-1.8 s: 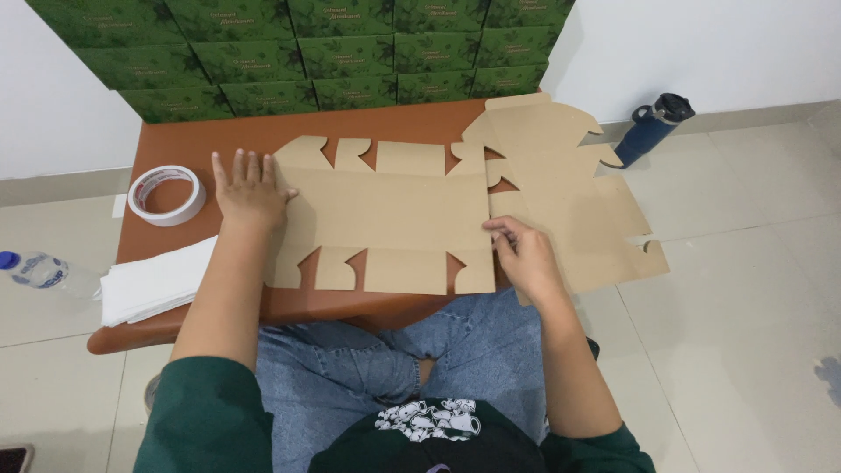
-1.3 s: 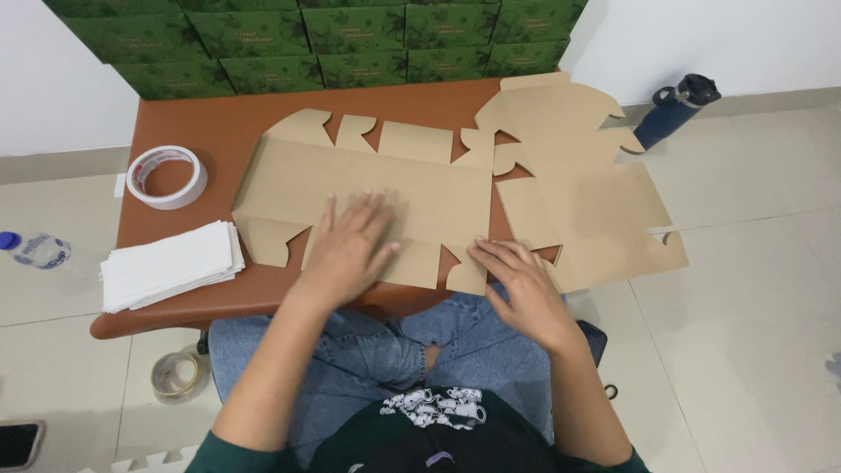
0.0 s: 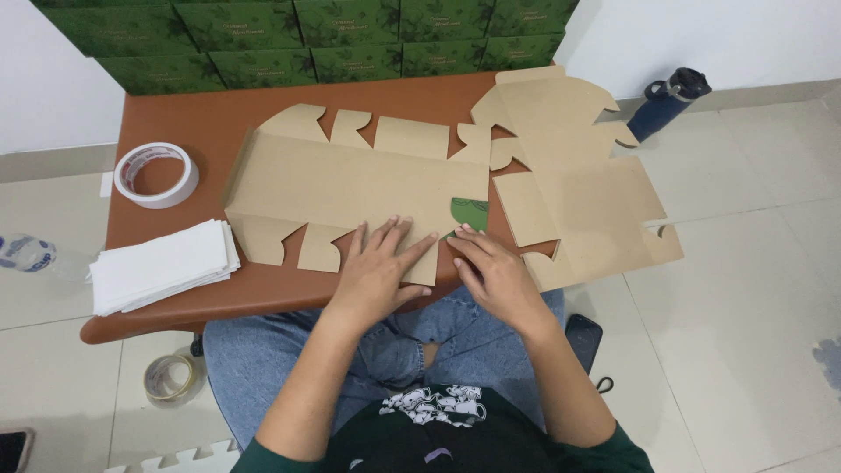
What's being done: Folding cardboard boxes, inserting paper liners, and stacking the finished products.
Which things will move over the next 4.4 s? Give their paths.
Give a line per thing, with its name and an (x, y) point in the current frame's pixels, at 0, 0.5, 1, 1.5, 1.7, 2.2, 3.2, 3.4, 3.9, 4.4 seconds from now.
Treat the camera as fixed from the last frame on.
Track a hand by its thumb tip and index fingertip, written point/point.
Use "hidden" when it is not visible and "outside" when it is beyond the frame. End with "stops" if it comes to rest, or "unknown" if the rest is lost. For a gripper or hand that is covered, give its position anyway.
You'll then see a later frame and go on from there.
left hand: (427, 295)/(433, 239) (389, 221)/(372, 164) (403, 260)/(404, 235) (400, 255)/(388, 229) (409, 294)/(389, 262) (413, 269)/(361, 221) (379, 242)/(346, 210) (376, 233)/(344, 203) (356, 216)/(340, 206) (342, 203)/(313, 168)
right hand: (459, 260)/(450, 242) (436, 272)/(426, 240) (436, 267)/(425, 240) (423, 238)/(420, 206) (420, 238)/(419, 205) (424, 240)/(421, 209) (422, 242)/(419, 210) (420, 241)/(418, 208) (421, 244)/(419, 210) (405, 267)/(414, 219)

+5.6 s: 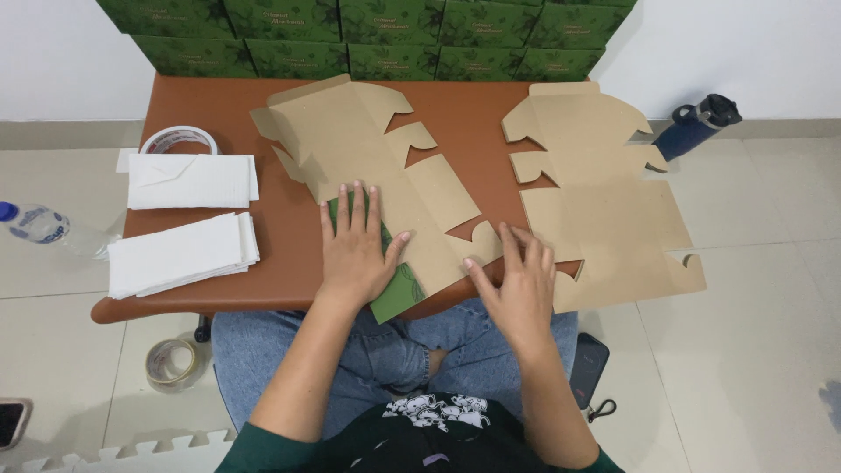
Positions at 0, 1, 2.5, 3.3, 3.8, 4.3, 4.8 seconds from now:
left hand: (409, 231)/(374, 191) (427, 252)/(378, 193) (423, 253)/(379, 197) (426, 255)/(379, 197) stops
right hand: (466, 261)/(500, 227) (445, 265)/(430, 234) (396, 198)/(400, 162) (385, 178)/(373, 154) (371, 167)/(366, 141) (337, 133)/(341, 105) (321, 125)/(337, 96)

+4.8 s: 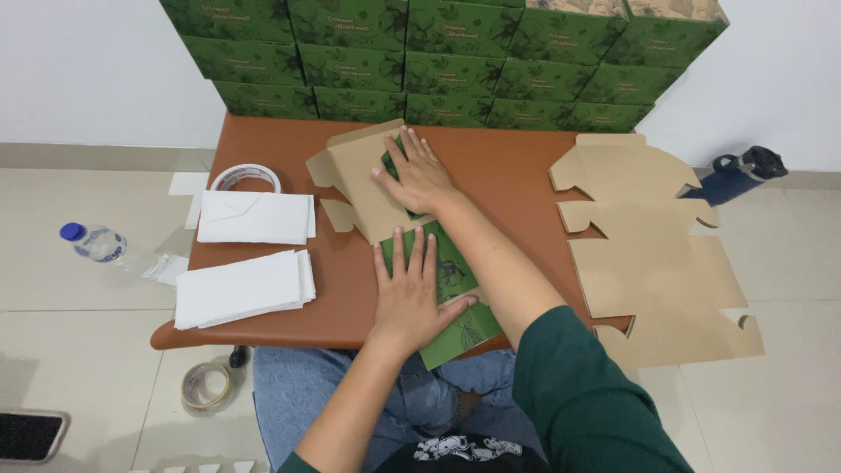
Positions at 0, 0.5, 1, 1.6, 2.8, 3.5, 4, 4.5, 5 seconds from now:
green and kraft cardboard box: (410, 234) (413, 233) (428, 237) (449, 233) (452, 230) (455, 231) (451, 231) stops
left hand: (477, 299)/(432, 241) (474, 299)/(430, 242) (444, 264)/(432, 220) (429, 262)/(435, 258) (465, 268)/(466, 270) (468, 275)/(466, 283) (471, 279)/(467, 288) (473, 285)/(478, 290) (478, 291)/(478, 305)
right hand: (374, 168)/(389, 139) (404, 198)/(403, 172) (525, 317)/(528, 288) (481, 346)/(486, 346) (517, 296)/(519, 293) (517, 299)/(519, 298) (512, 302)/(514, 302) (509, 308)/(511, 310) (500, 309)/(503, 311)

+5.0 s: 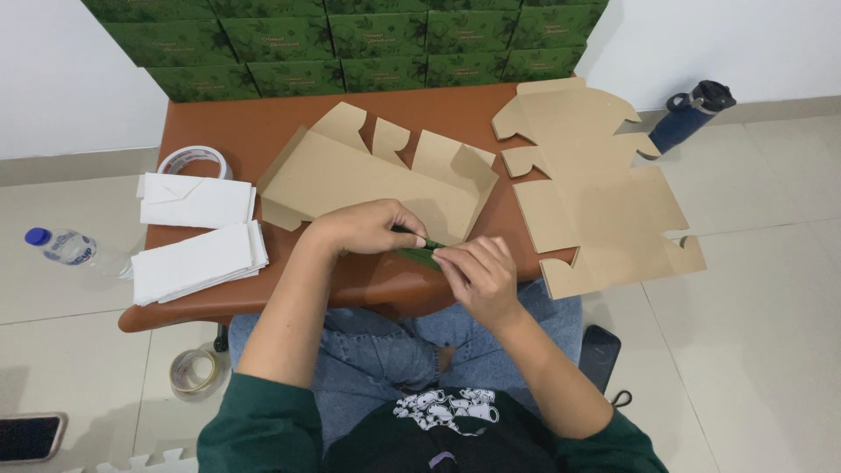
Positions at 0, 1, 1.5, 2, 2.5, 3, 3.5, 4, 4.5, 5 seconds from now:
green and kraft cardboard box: (381, 188) (397, 195) (381, 214) (370, 210) (378, 203) (394, 196) (397, 196) (400, 195) (395, 185) (389, 185)
left hand: (418, 239)/(421, 253) (334, 240)/(356, 236) (383, 327)/(395, 320) (379, 320)/(378, 312) (369, 283)/(366, 284) (382, 270)/(378, 262) (379, 269)/(375, 269) (378, 266)/(377, 268) (379, 267)/(378, 270) (368, 265)/(375, 265)
right hand: (437, 252)/(439, 253) (497, 265)/(491, 263) (468, 286)/(438, 271) (413, 271)/(412, 264) (400, 262)/(400, 260) (408, 256)/(396, 258) (463, 238)/(453, 225) (433, 241)/(423, 246) (412, 245)/(401, 253) (390, 254)/(383, 262)

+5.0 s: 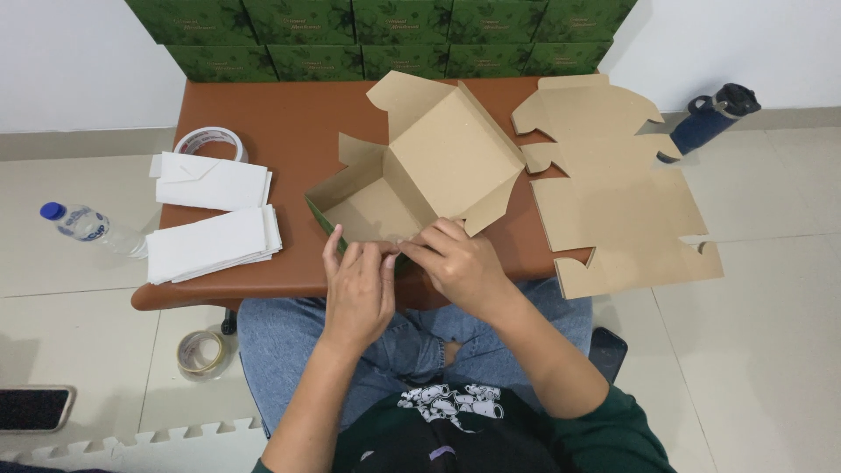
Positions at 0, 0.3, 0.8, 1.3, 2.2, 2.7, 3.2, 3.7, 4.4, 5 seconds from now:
green and kraft cardboard box: (415, 173) (411, 171) (408, 180) (403, 172) (396, 171) (398, 172) (430, 165) (444, 170) stops
white paper liner: (213, 181) (213, 181) (213, 181) (213, 181) (213, 181) (213, 181) (213, 181) (213, 181) (213, 181) (193, 180)
left hand: (389, 253)/(396, 254) (371, 265)/(387, 234) (393, 258)/(397, 254) (355, 243)/(394, 236) (385, 225)/(386, 226) (398, 232)/(399, 228) (391, 227)/(403, 195) (403, 258)/(408, 233) (264, 258)/(239, 226) (263, 261)/(235, 225)
right hand: (412, 244)/(405, 252) (441, 229)/(431, 232) (497, 187)/(469, 178) (433, 252)/(423, 243) (431, 250)/(423, 244) (432, 251)/(419, 242) (401, 264)/(402, 213) (428, 252)/(421, 242) (262, 190)/(264, 165) (254, 178)/(253, 171)

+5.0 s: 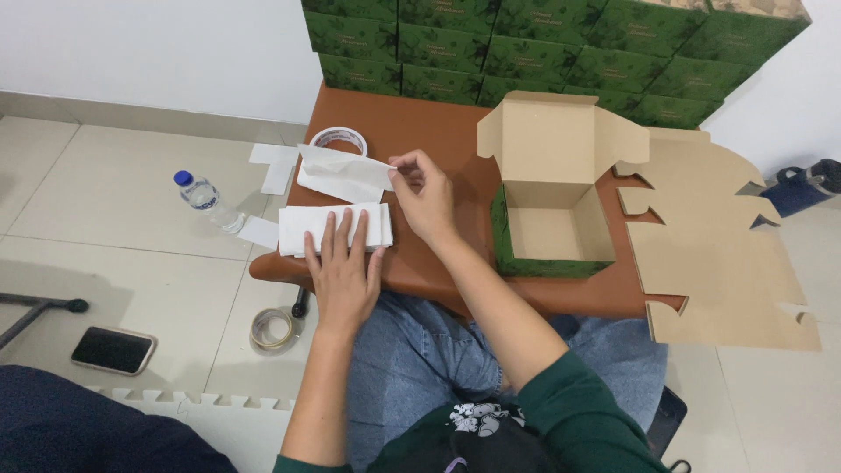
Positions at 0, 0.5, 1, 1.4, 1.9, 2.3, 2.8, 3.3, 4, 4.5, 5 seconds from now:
green and kraft cardboard box: (555, 191) (555, 191) (555, 191) (555, 191) (570, 188) (574, 185) (581, 222) (598, 229) (586, 227) (583, 225) (579, 225)
white paper liner: (347, 168) (508, 217) (566, 222) (558, 227) (574, 232) (574, 232) (574, 232) (574, 232) hidden hidden hidden
left hand: (384, 249)/(365, 213) (467, 220)/(461, 176) (518, 203)/(531, 193) (508, 213)/(521, 196) (520, 117)/(515, 92) (505, 124)/(510, 106) (537, 228)/(525, 174) (560, 223)/(559, 177) (542, 256)/(547, 236) (539, 254)/(543, 242) (534, 253)/(539, 246)
right hand: (391, 175)/(392, 169) (552, 201)/(565, 184) (591, 213)/(592, 211) (579, 205)/(580, 206) (656, 121)/(663, 110) (657, 133)/(657, 123) (628, 233)/(641, 210) (636, 229)/(669, 181) (625, 260)/(635, 242) (630, 259)/(632, 247) (626, 261)/(627, 254)

